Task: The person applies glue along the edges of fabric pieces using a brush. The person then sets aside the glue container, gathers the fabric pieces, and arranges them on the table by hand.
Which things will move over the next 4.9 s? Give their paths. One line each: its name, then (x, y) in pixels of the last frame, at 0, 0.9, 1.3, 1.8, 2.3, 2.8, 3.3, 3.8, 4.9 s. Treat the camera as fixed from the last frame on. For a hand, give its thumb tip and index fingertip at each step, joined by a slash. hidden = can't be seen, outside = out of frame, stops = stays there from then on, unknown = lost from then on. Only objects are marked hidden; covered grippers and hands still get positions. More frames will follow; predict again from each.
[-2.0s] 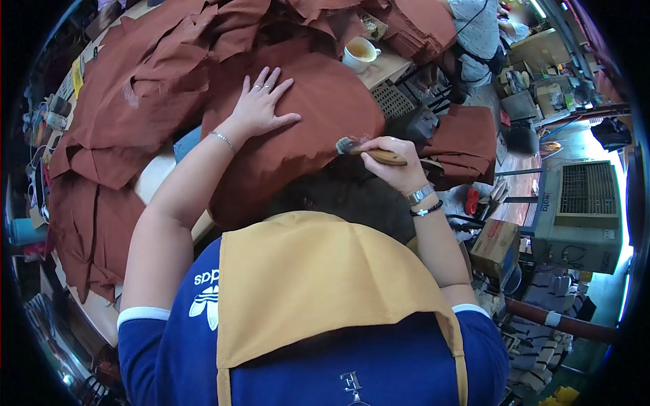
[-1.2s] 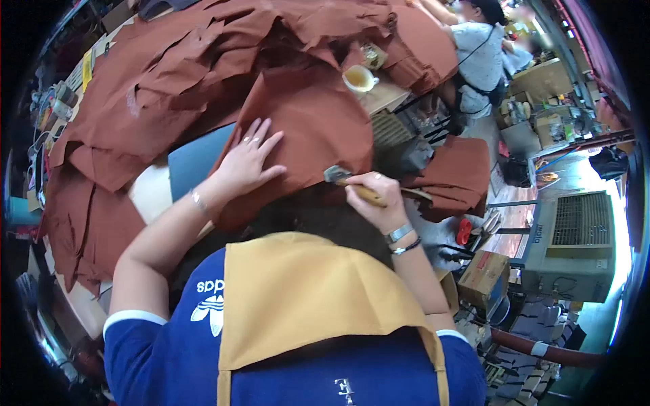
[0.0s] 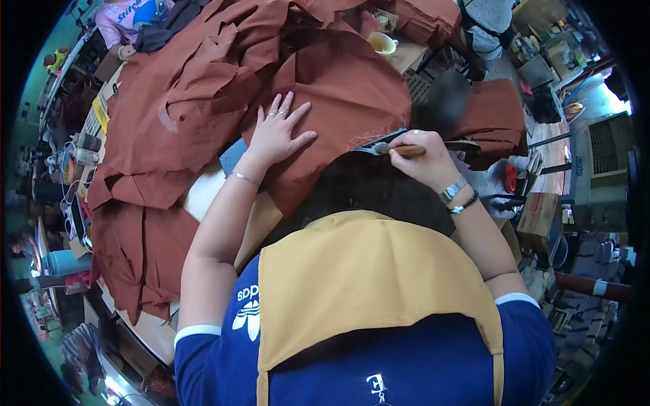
wooden-handled glue brush: (396, 150) (336, 166) (335, 167) (342, 171) (461, 116) (493, 111) (444, 91) (434, 94) (429, 80)
rust-brown fabric piece: (330, 114) (336, 118) (338, 117) (331, 118) (346, 95) (100, 79) (269, 320) stops
rust-brown fabric piece: (144, 249) (144, 249) (144, 249) (144, 249) (144, 249) (144, 249) (144, 249) (173, 258) (179, 255)
left hand: (313, 136)/(306, 104) (323, 126)/(322, 93) (328, 120)/(330, 89) (294, 141)/(257, 119) (289, 68)/(278, 62) (29, 172)/(28, 172) (143, 211)/(120, 219) (138, 241)/(136, 246) (133, 240)/(129, 248)
right hand: (393, 151)/(393, 146) (332, 173)/(328, 164) (334, 176)/(327, 167) (342, 178)/(336, 170) (460, 115)/(457, 108) (498, 111)/(491, 102) (443, 91)/(435, 84) (430, 93)/(424, 85) (425, 81)/(415, 81)

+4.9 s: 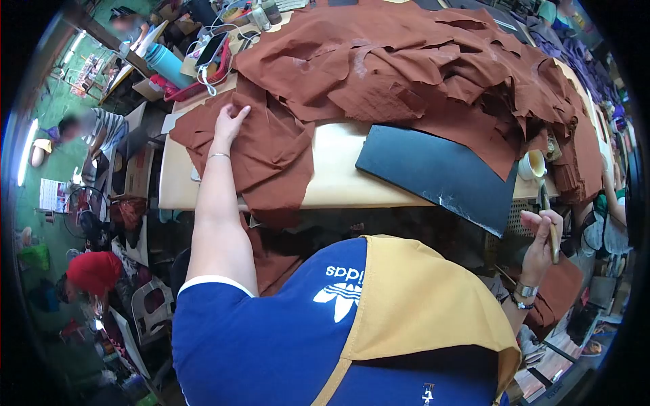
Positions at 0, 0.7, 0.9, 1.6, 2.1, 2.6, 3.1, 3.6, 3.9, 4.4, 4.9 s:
wooden-handled glue brush: (549, 220) (503, 199) (540, 202) (590, 229) (556, 244) (554, 167) (556, 192) (537, 260) (511, 261) (510, 246) (523, 261)
rust-brown fabric piece: (266, 152) (424, 193) (435, 205) (468, 232) (491, 185) (479, 177) (478, 181) (476, 185) (478, 186) (475, 187) (472, 188)
left hand: (241, 107)/(231, 108) (405, 209)/(413, 188) (335, 199)/(346, 190) (213, 77)/(225, 62) (452, 202)/(463, 167) (438, 201)/(443, 164) unknown
right hand: (548, 219)/(541, 213) (487, 209)/(497, 199) (520, 205)/(532, 197) (563, 228)/(582, 235) (547, 235)/(551, 239) (546, 168)/(549, 165) (552, 192)/(555, 188) (538, 261)/(539, 255) (511, 262)/(513, 259) (507, 247)/(510, 241) (520, 261)/(524, 256)

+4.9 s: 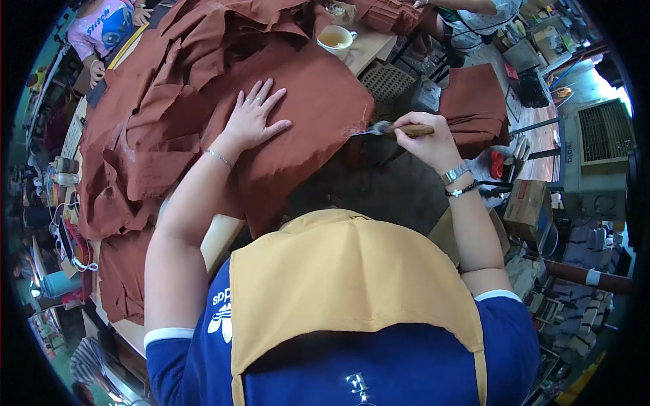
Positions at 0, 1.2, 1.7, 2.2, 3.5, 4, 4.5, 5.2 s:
wooden-handled glue brush: (400, 129) (371, 139) (373, 131) (351, 153) (275, 186) (285, 187) (298, 193) (322, 128)
rust-brown fabric piece: (295, 124) (275, 122) (280, 116) (276, 121) (272, 123) (271, 121) (271, 120) (273, 114)
left hand: (288, 125)/(282, 89) (194, 142)/(188, 144) (251, 152)/(233, 120) (251, 157)/(236, 121) (254, 150)/(242, 111) unknown
right hand: (397, 132)/(396, 123) (366, 142)/(365, 133) (368, 134)/(368, 126) (347, 157)/(346, 148) (274, 190)/(268, 185) (284, 191)/(277, 186) (296, 196)/(287, 192) (335, 119)/(319, 121)

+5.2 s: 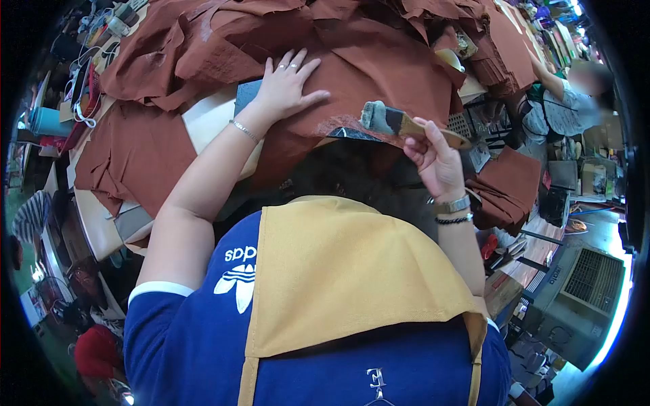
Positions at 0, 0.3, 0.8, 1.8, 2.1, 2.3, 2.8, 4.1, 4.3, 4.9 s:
wooden-handled glue brush: (414, 127) (367, 145) (354, 159) (457, 125) (483, 84) (460, 59) (368, 34) (441, 99) (396, 97) (481, 135)
rust-brown fabric piece: (368, 86) (361, 88) (358, 92) (362, 87) (345, 102) (201, 178) (185, 292) (163, 294) hidden hidden
rust-brown fabric piece: (140, 152) (140, 152) (140, 152) (140, 152) (140, 152) (140, 152) (140, 152) (147, 138) (247, 86) (377, 95)
left hand: (325, 96)/(315, 59) (322, 96)/(315, 60) (325, 96)/(317, 59) (323, 87)/(304, 78) (287, 41)/(291, 54) (111, 105)/(132, 97) (170, 368)/(166, 357) (161, 115)/(169, 110) (295, 59)/(304, 62) (338, 69)/(322, 43)
right hand: (432, 127)/(415, 120) (360, 148)/(362, 132) (351, 164)/(344, 153) (474, 129)/(465, 114) (506, 95)/(494, 77) (479, 63)/(462, 49) (378, 30)/(363, 23) (427, 110)/(430, 100) (338, 138)/(387, 102) (463, 130)/(477, 131)

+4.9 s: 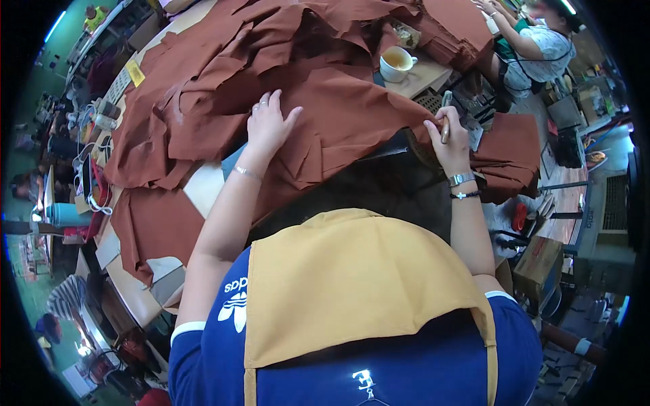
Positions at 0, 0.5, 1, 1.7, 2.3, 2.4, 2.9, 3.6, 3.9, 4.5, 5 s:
wooden-handled glue brush: (446, 118) (557, 157) (524, 146) (450, 97) (497, 96) (495, 89) (437, 93) (450, 105) (446, 62) (422, 48) (446, 94)
rust-brown fabric piece: (330, 124) (454, 108) (413, 162) (347, 124) (366, 117) (363, 130) (255, 176) (340, 122) (328, 130) stops
left hand: (297, 110)/(275, 92) (395, 121)/(390, 114) (317, 178)/(313, 171) (319, 143)/(295, 112) (286, 148)/(292, 126) (274, 181)/(280, 148) (102, 271)/(89, 256) (316, 135)/(303, 106) (325, 147)/(309, 108) unknown
right hand: (427, 120)/(440, 115) (542, 139)/(550, 148) (505, 135)/(516, 140) (437, 105)/(447, 100) (469, 83)/(487, 85) (463, 83)/(482, 84) (392, 103)/(420, 95) (435, 106)/(444, 105) (439, 61)/(437, 54) (414, 50)/(416, 49) (437, 91)/(433, 85)

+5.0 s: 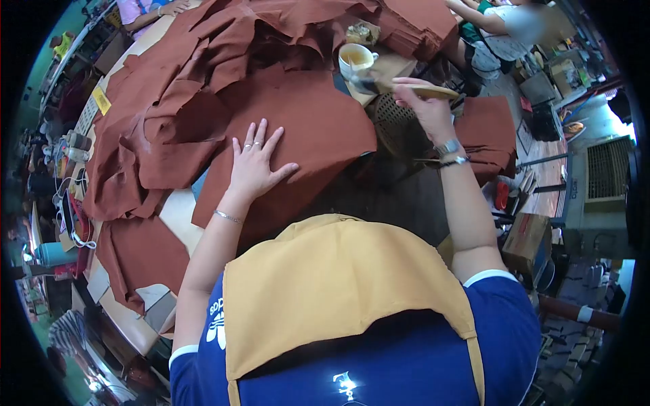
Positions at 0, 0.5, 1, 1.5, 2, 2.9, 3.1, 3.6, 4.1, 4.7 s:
wooden-handled glue brush: (408, 89) (398, 156) (384, 155) (395, 148) (385, 156) (370, 158) (349, 156) (349, 169) (300, 177) (302, 178)
rust-brown fabric piece: (295, 142) (295, 142) (295, 142) (297, 139) (296, 135) (295, 127) (293, 127) stops
left hand: (294, 167)/(279, 129) (285, 172)/(269, 134) (287, 167)/(272, 130) (298, 147)/(294, 109) unknown
right hand: (398, 88)/(394, 81) (391, 157)/(393, 150) (380, 158)/(382, 153) (388, 152)/(391, 148) (383, 160)/(385, 155) (366, 161)/(368, 154) (344, 158)/(345, 152) (343, 173)/(343, 166) (295, 180)/(293, 173) (296, 184)/(295, 178)

